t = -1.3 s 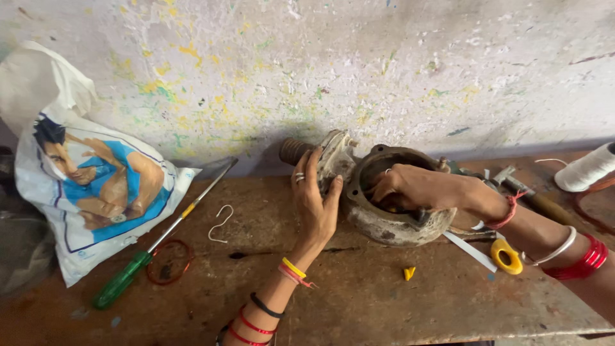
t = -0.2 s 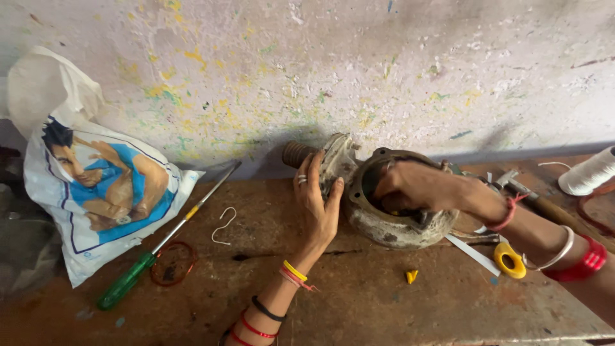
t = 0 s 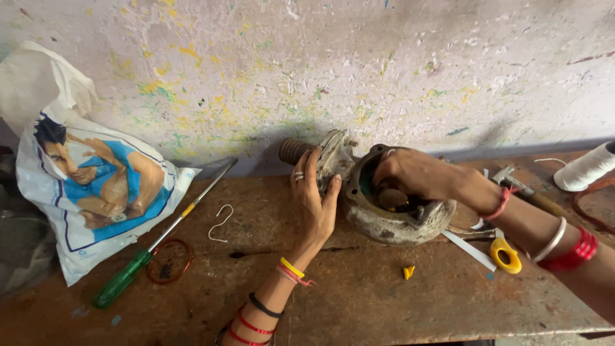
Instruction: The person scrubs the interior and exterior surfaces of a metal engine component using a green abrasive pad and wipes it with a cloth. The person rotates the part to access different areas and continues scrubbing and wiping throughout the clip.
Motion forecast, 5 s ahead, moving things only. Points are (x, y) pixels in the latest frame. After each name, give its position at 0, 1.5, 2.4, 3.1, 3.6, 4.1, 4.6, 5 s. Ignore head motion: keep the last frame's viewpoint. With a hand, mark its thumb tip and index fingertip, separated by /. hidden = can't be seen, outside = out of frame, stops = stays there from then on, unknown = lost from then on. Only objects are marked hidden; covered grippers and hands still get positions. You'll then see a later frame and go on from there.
left hand: (338, 176)/(317, 150) (374, 165)/(371, 148) (357, 155)/(358, 141) (352, 161)/(351, 149) (352, 162)/(349, 151) stops
right hand: (385, 193)/(381, 193) (399, 168)/(390, 139) (383, 185)/(384, 169) (370, 194)/(360, 186) (372, 192)/(376, 176) (385, 184)/(376, 172) (391, 198)/(377, 180) (391, 195)/(372, 171)

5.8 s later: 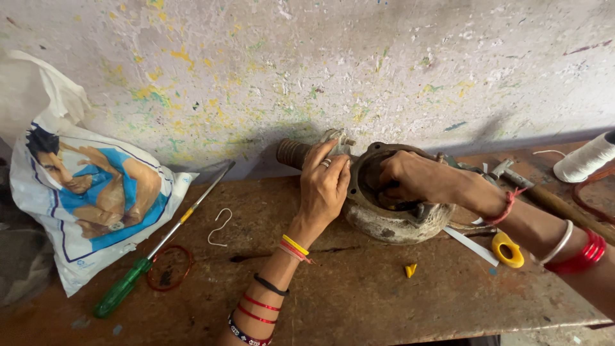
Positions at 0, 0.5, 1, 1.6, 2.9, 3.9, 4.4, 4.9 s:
right hand: (389, 199)/(383, 192) (386, 198)/(369, 186) (383, 194)/(371, 194) (378, 196)/(377, 194) (387, 189)/(372, 175) (389, 201)/(371, 199) (387, 206)/(378, 202) (383, 186)/(372, 181)

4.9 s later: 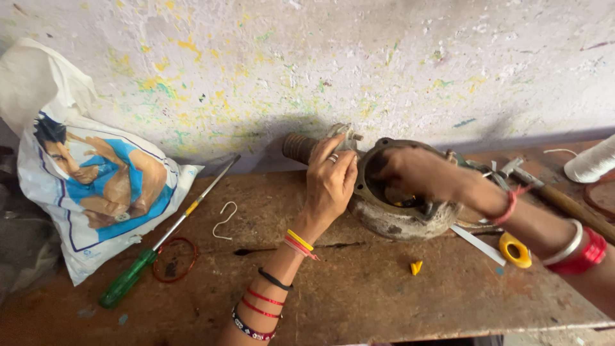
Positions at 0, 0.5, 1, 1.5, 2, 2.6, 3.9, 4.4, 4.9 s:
metal pump housing with ribbed pipe: (384, 191) (381, 192) (383, 192) (389, 188) (389, 188) (388, 187) (381, 186) (383, 182) (330, 151)
green abrasive pad: hidden hidden hidden (463, 136) (447, 149) (455, 141) (472, 150) (487, 159) (404, 119)
left hand: (354, 160)/(350, 153) (353, 160)/(349, 153) (354, 161)/(350, 152) (350, 159)/(353, 145) (348, 160)/(352, 146) (311, 156)/(283, 141) (303, 141)/(314, 142) (296, 127)/(301, 131) (285, 82)/(269, 75)
right hand: (388, 181)/(376, 175) (387, 178)/(376, 172) (402, 172)/(384, 163) (458, 145)/(464, 128) (442, 156)/(448, 132) (454, 148)/(463, 130) (475, 150)/(469, 142) (496, 156)/(484, 151) (411, 115)/(393, 118)

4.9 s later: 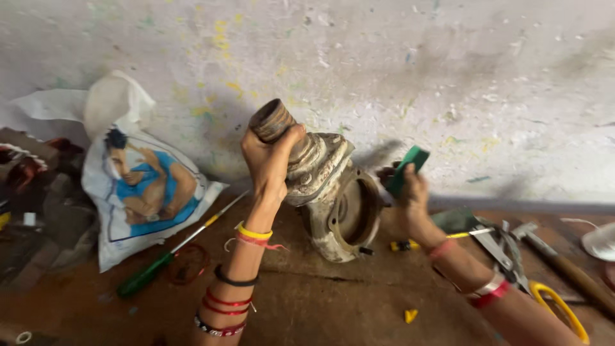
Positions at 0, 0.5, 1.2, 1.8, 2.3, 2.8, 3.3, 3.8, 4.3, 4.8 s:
metal pump housing with ribbed pipe: (329, 187) (339, 180) (372, 176) (384, 178) (376, 178) (375, 177) (377, 180) stops
green abrasive pad: (406, 171) (409, 220) (385, 223) hidden hidden hidden (384, 223) (368, 250) (368, 248) (383, 227)
left hand: (300, 129)/(289, 123) (327, 111)/(316, 106) (385, 119)/(362, 95) (405, 143)/(375, 93) (390, 140)/(362, 97) (387, 145)/(360, 101) (398, 146)/(370, 98) (407, 147)/(380, 99) (400, 146)/(378, 98) (397, 145)/(373, 96)
right hand: (412, 168)/(397, 169) (416, 223)/(416, 218) (403, 238)/(386, 211) (406, 243)/(381, 223) (398, 239)/(374, 221) (402, 252)/(382, 222) (393, 238)/(380, 214) (373, 243)/(364, 235) (381, 242)/(372, 230) (389, 239)/(383, 219)

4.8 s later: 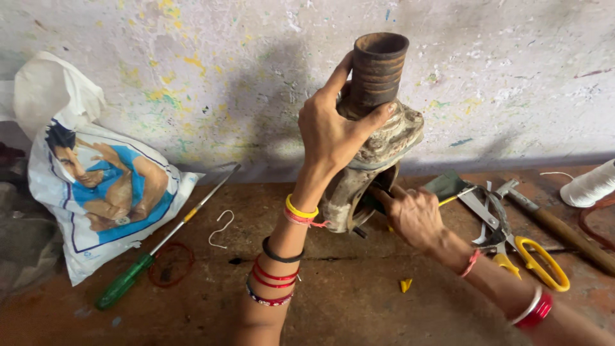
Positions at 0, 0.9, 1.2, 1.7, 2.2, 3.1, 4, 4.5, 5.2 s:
metal pump housing with ribbed pipe: (372, 151) (372, 147) (375, 150) (375, 151) (377, 149) (375, 155) (371, 151) (377, 150) (411, 163)
green abrasive pad: (373, 200) (363, 220) hidden hidden hidden (369, 222) (364, 211) hidden hidden
left hand: (389, 108)/(356, 52) (389, 106)/(357, 52) (397, 109)/(363, 55) (396, 108)/(361, 53) (398, 108)/(367, 55) (396, 111)/(365, 57) (390, 109)/(358, 54) (398, 116)/(368, 61) (453, 137)/(428, 74)
right hand: (380, 211)/(372, 191) (380, 217)/(368, 202) (413, 193)/(393, 180) (384, 203)/(403, 199) (396, 209)/(395, 206) (376, 218)/(366, 211) (386, 232)/(356, 205) (381, 232)/(353, 211) (391, 226)/(371, 211)

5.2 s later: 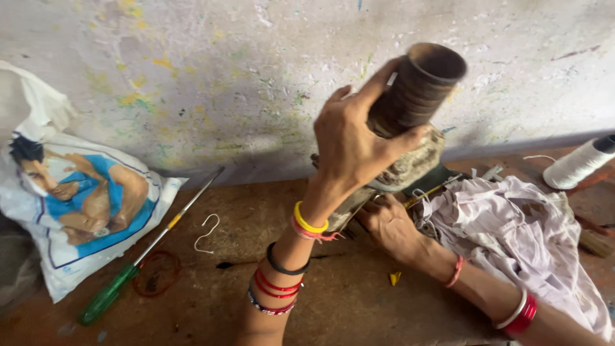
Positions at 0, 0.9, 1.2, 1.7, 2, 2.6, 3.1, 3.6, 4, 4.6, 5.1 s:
metal pump housing with ribbed pipe: (389, 159) (361, 155) (360, 153) (350, 147) stops
pale lilac cloth: (514, 240) (514, 240) (514, 240) (505, 251) (505, 250) (394, 252) (401, 225) (399, 235) (399, 229) (373, 251) (370, 247)
left hand: (429, 129)/(401, 65) (381, 117)/(350, 54) (376, 116)/(346, 55) (364, 107)/(334, 46) (355, 103)/(327, 45) (358, 108)/(328, 50) (353, 104)/(326, 48) (356, 110)/(326, 52) (356, 106)/(326, 51) (356, 105)/(323, 48) (364, 107)/(330, 47)
right hand: (375, 219)/(355, 205) (371, 213)/(348, 197) (358, 232)/(339, 212) (457, 257)/(472, 218) (527, 174)/(530, 169) (333, 195)/(333, 165) (360, 202)/(346, 182) (345, 189)/(346, 190) (342, 203)/(345, 194) (345, 213)/(337, 206) (348, 200)/(339, 192)

